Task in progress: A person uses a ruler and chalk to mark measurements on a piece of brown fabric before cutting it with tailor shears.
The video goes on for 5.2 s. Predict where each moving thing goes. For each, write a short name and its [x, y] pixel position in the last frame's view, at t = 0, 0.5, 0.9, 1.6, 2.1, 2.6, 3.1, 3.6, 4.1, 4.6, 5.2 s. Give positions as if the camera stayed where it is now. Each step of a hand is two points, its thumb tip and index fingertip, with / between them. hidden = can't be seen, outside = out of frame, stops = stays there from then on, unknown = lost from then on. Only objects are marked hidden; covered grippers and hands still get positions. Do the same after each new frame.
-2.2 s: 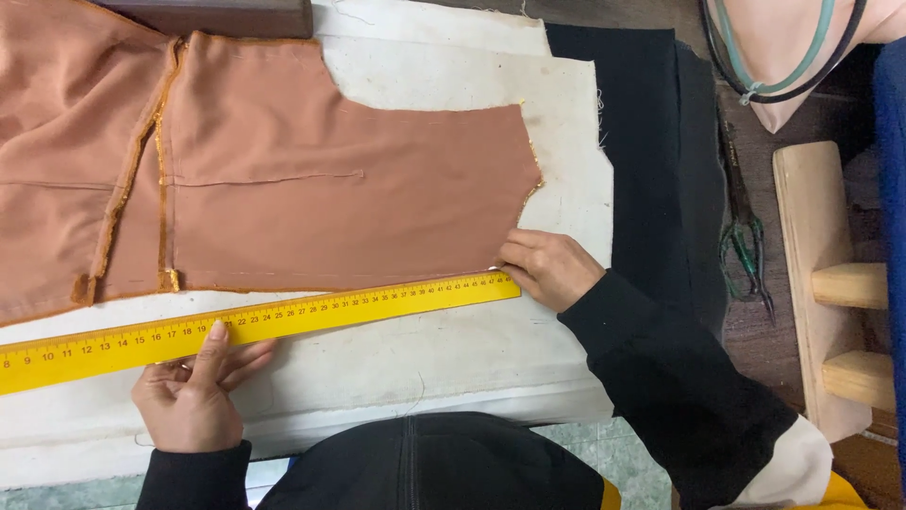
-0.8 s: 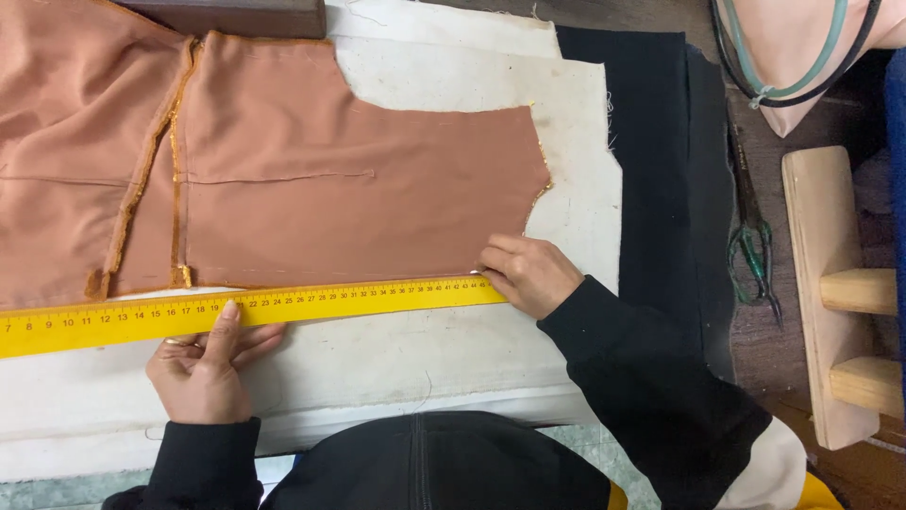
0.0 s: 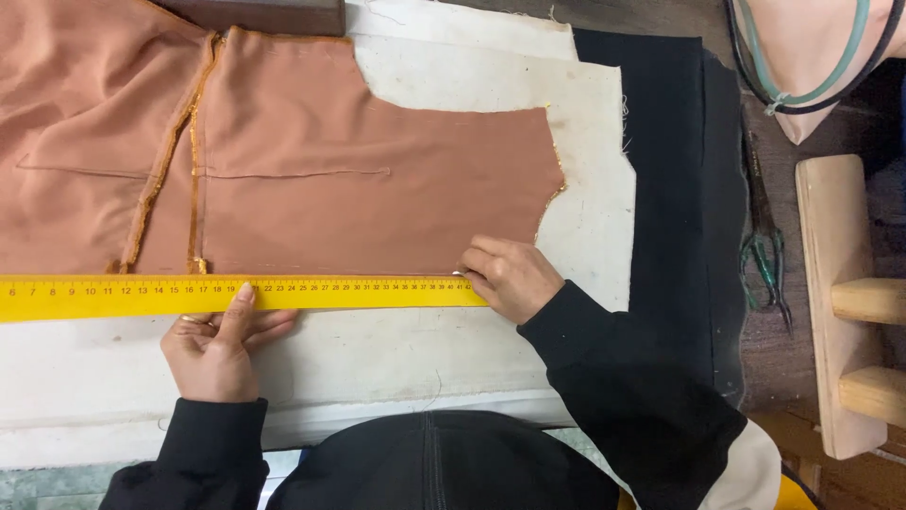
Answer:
yellow ruler: [286, 293] [277, 290] [269, 286] [212, 278] [126, 316] [56, 280] [56, 275] [58, 271] [55, 272] [49, 271] [42, 273]
small white tailor's chalk: [457, 273] [433, 273] [410, 271] [347, 269] [387, 220] [342, 266] [344, 269] [333, 267] [293, 265] [273, 264] [335, 263]
left hand: [251, 289]/[249, 300] [246, 279]/[242, 284] [251, 280]/[247, 282] [247, 275]/[243, 278] [80, 314]/[67, 340] outside outside outside outside outside outside
right hand: [467, 268]/[467, 273] [446, 276]/[444, 275] [423, 274]/[422, 275] [356, 272]/[351, 267] [391, 224]/[398, 224] [352, 269]/[354, 266] [352, 273]/[354, 273] [342, 269]/[343, 271] [303, 267]/[306, 270] [283, 261]/[287, 268] [343, 264]/[357, 265]

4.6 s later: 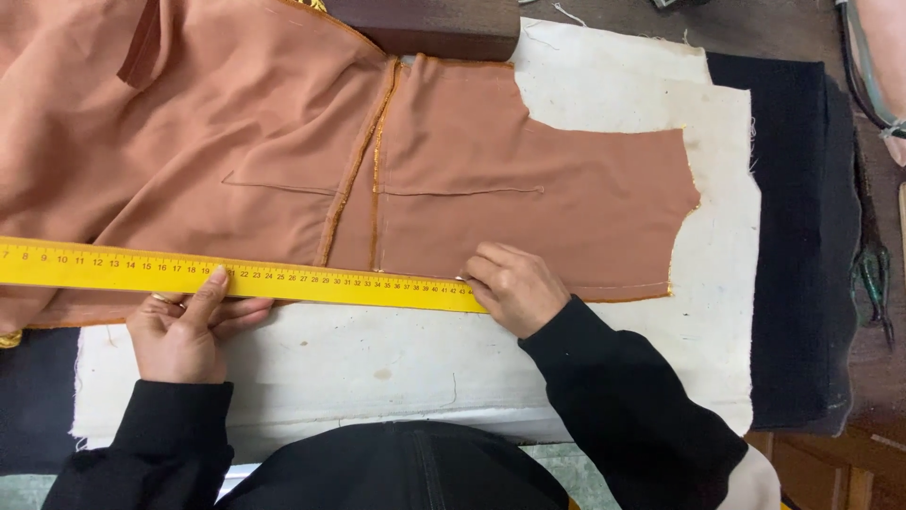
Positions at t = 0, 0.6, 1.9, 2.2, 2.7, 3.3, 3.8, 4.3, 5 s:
yellow ruler: [273, 282] [269, 284] [247, 280] [228, 285] [39, 328] [313, 195] [327, 220] [351, 241] [358, 247]
small white tailor's chalk: [462, 278] [517, 277] [395, 272] [465, 273] [515, 247] [489, 288] [443, 299] [453, 284] [460, 278]
left hand: [226, 273]/[217, 282] [219, 277]/[208, 290] [194, 270]/[187, 282] [172, 276]/[171, 289] [39, 198]/[35, 114] [289, 209]/[293, 171] [292, 232]/[290, 200] [308, 248]/[334, 214] [311, 252]/[340, 223]
right hand: [470, 275]/[475, 282] [525, 279]/[540, 280] [408, 269]/[414, 277] [473, 272]/[487, 274] [520, 247]/[516, 237] [483, 300]/[497, 282] [446, 304]/[449, 304] [455, 286]/[447, 292] [464, 278]/[452, 284]

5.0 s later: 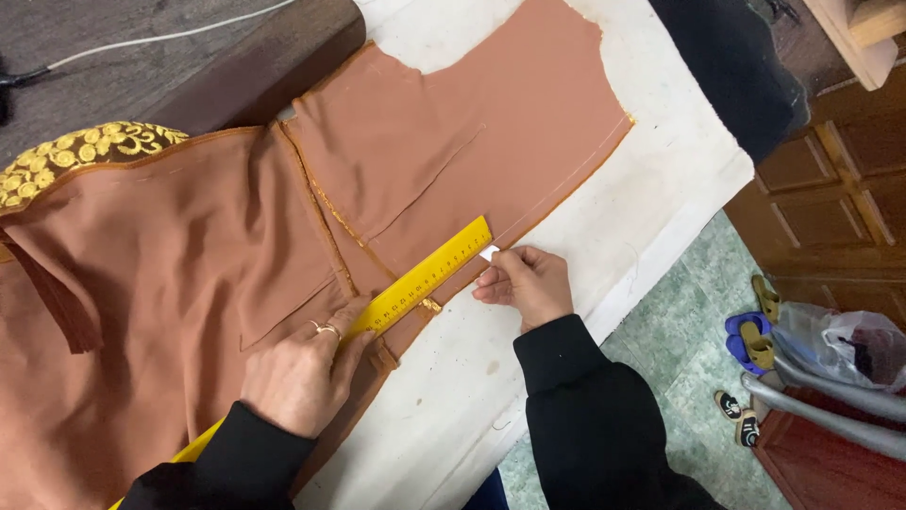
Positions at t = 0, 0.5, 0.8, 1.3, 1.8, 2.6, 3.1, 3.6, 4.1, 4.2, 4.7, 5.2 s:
small white tailor's chalk: [490, 254] [486, 252] [486, 253] [480, 256] [456, 275] [446, 283] [439, 288] [434, 293] [429, 296] [432, 296] [439, 289] [453, 277]
right hand: [493, 251]/[488, 263] [491, 245]/[484, 254] [489, 246]/[483, 255] [488, 258]/[484, 267] [457, 279]/[464, 287] [444, 287]/[452, 294] [438, 292]/[445, 299] [439, 301]/[437, 307] [428, 307]/[426, 306] [430, 307]/[427, 306] [439, 295]/[436, 298] [453, 283]/[451, 285]

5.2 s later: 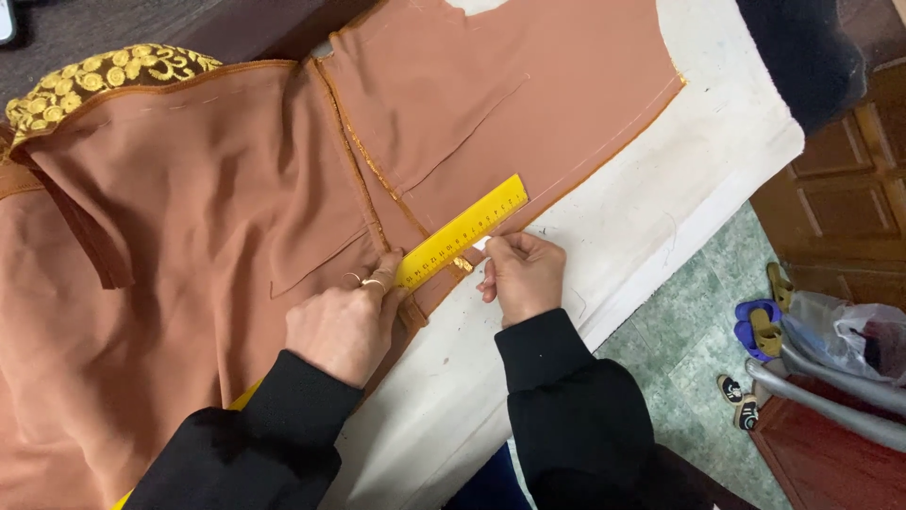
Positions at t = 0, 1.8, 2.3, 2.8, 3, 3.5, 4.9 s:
yellow ruler: [422, 264] hidden [284, 280] [300, 303] [318, 335] [339, 398] [339, 398]
small white tailor's chalk: [481, 244] [466, 254] stops
green-handled tailor shears: hidden outside outside [671, 55] [623, 102] [578, 192] [578, 194]
right hand: [486, 248]/[483, 251] outside unknown

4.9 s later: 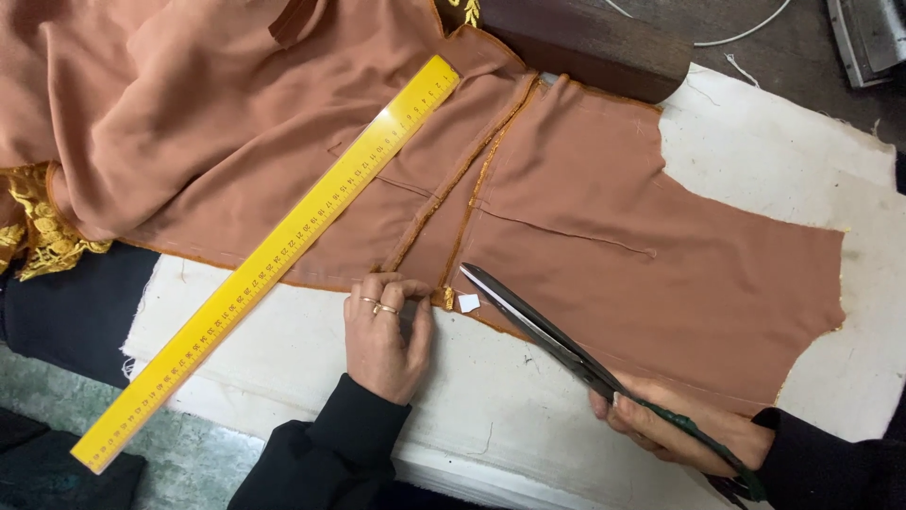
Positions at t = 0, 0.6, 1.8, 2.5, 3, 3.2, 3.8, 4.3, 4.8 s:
yellow ruler: [279, 254] [305, 231] [349, 342] [377, 347] [376, 349] [374, 350] [375, 351] [375, 350] [350, 362]
small white tailor's chalk: [469, 302] [469, 302] [471, 303] [417, 253] [409, 258] [405, 262] [403, 271] [398, 274] [448, 275]
green-handled tailor shears: [592, 373] [553, 419] [501, 411] stops
left hand: [424, 300]/[428, 294] [337, 227]/[315, 206] [323, 394]/[311, 340] [353, 401]/[335, 351] [347, 404]/[334, 352] [345, 404]/[332, 353] [344, 406]/[333, 352] [348, 405]/[336, 349] [325, 418]/[307, 370]
right hand: outside [567, 457]/[582, 416] [461, 313]/[467, 308] [399, 263]/[397, 262] [394, 266]/[390, 265] [390, 268]/[385, 270] [386, 278]/[386, 280] [385, 285]/[381, 279] [439, 288]/[438, 290]

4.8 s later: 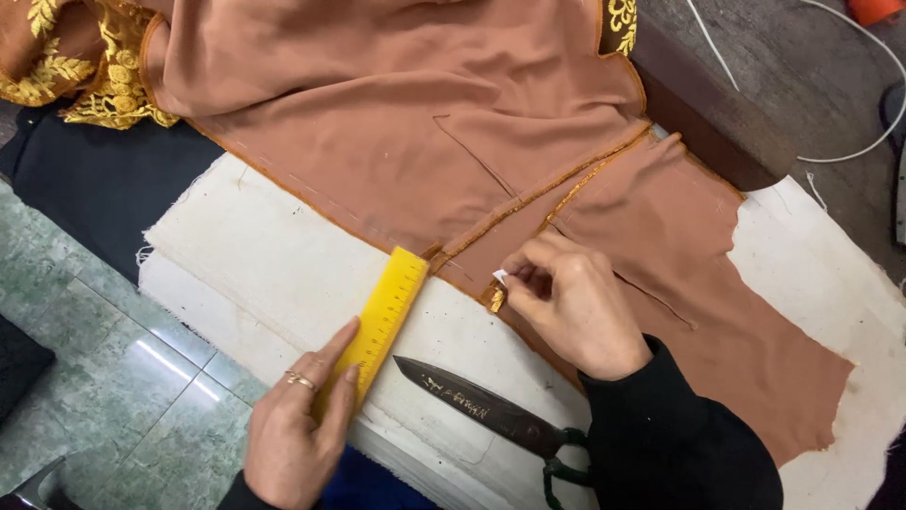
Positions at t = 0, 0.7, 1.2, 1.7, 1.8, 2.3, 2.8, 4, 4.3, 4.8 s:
yellow ruler: [377, 326] [417, 336] [419, 335] [418, 334] [409, 336] [431, 343] [431, 343] [234, 150] [354, 54] [356, 89]
small white tailor's chalk: [500, 275] [490, 270] [479, 269] [489, 280] [508, 284] [498, 276] [494, 277] [644, 297] stops
green-handled tailor shears: [512, 424] [512, 424] [512, 424] [512, 424] [512, 424] [512, 424] [512, 424] [540, 431] [538, 433] [565, 440]
left hand: [354, 373]/[351, 319] [395, 379]/[393, 324] [395, 378]/[394, 324] [394, 378]/[395, 325] [389, 379]/[389, 327] [409, 384]/[410, 332] [409, 383]/[409, 331] [454, 131]/[490, 89] [533, 87]/[567, 72] [513, 102]/[556, 83]
right hand: [511, 283]/[509, 285] [502, 273]/[501, 276] [489, 273]/[488, 275] [500, 284]/[513, 292] [525, 290]/[525, 293] [507, 282]/[507, 285] [503, 283]/[504, 284] [596, 486]/[583, 432] [614, 484]/[576, 433] [616, 492]/[597, 440]

